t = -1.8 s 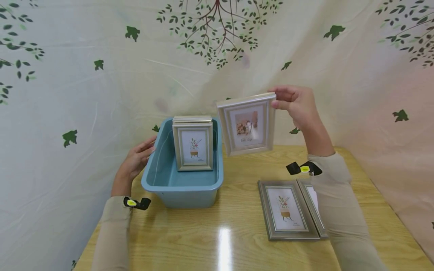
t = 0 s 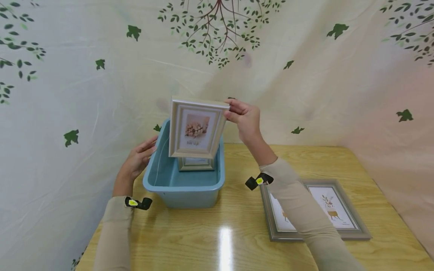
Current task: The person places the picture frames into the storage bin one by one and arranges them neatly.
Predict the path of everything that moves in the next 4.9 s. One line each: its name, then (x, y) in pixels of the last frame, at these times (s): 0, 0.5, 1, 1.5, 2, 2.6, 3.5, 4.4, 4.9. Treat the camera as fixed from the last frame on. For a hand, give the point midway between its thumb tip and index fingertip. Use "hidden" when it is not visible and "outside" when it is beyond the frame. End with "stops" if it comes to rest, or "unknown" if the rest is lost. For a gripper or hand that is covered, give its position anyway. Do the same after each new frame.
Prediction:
champagne picture frame with pink flower photo: (197, 129) (199, 136) (198, 142) (197, 148) (197, 151) (198, 151) (195, 154) stops
right hand: (225, 106) (224, 114) (219, 120) (217, 127) (216, 131) (215, 131) (212, 134) stops

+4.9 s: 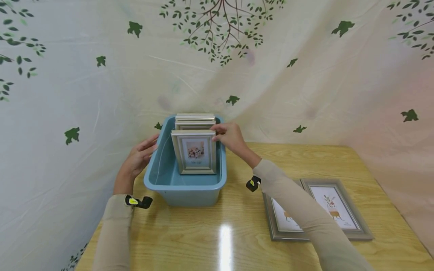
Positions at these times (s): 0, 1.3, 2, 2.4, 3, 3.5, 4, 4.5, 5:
right hand: (212, 134) (212, 132) (212, 130) (213, 130) (221, 130) (248, 151) (277, 174) (291, 181) (291, 184)

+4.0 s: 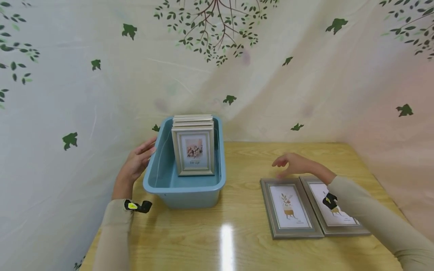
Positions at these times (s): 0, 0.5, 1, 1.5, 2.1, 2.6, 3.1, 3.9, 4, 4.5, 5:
grey picture frame with potted plant print: (288, 207) (288, 207) (288, 206) (288, 206) (287, 206) (287, 205) (285, 200) (284, 192) stops
right hand: (276, 172) (289, 179) (289, 182) (289, 183) (288, 182) (288, 182) (286, 176) (285, 165) (286, 164) (289, 163) (291, 159)

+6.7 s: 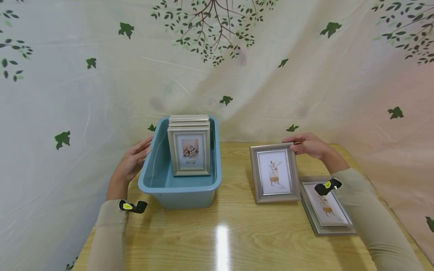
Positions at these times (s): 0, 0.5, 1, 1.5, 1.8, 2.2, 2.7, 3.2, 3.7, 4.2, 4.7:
grey picture frame with potted plant print: (274, 173) (269, 166) (264, 159) (257, 149) (253, 142) (248, 130) (247, 120) (222, 114) (197, 123) (195, 133) (193, 146)
right hand: (286, 145) (284, 139) (281, 132) (274, 122) (273, 114) (272, 101) (272, 89) (252, 85) (226, 98) (221, 111) (215, 125)

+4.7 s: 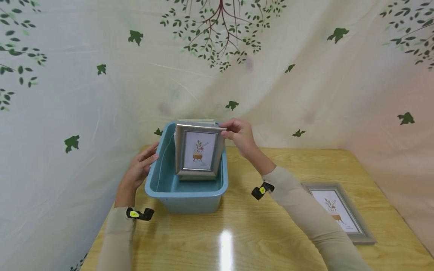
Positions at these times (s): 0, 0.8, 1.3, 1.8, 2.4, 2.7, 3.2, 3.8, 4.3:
grey picture frame with potted plant print: (199, 150) (198, 160) (198, 159) (197, 164) (197, 164) (195, 164) (196, 160) stops
right hand: (221, 129) (217, 141) (216, 141) (215, 145) (213, 147) (213, 147) (214, 144) (212, 140) (210, 140)

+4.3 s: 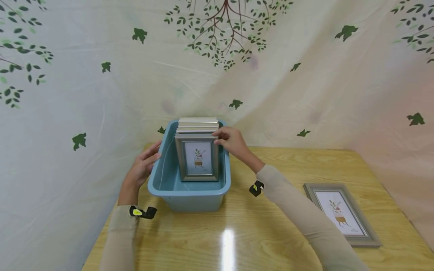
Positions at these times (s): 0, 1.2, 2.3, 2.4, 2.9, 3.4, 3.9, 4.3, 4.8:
right hand: (214, 139) (216, 136) (241, 139) (250, 141) (280, 150) (304, 161) (323, 174) (329, 182) (328, 187)

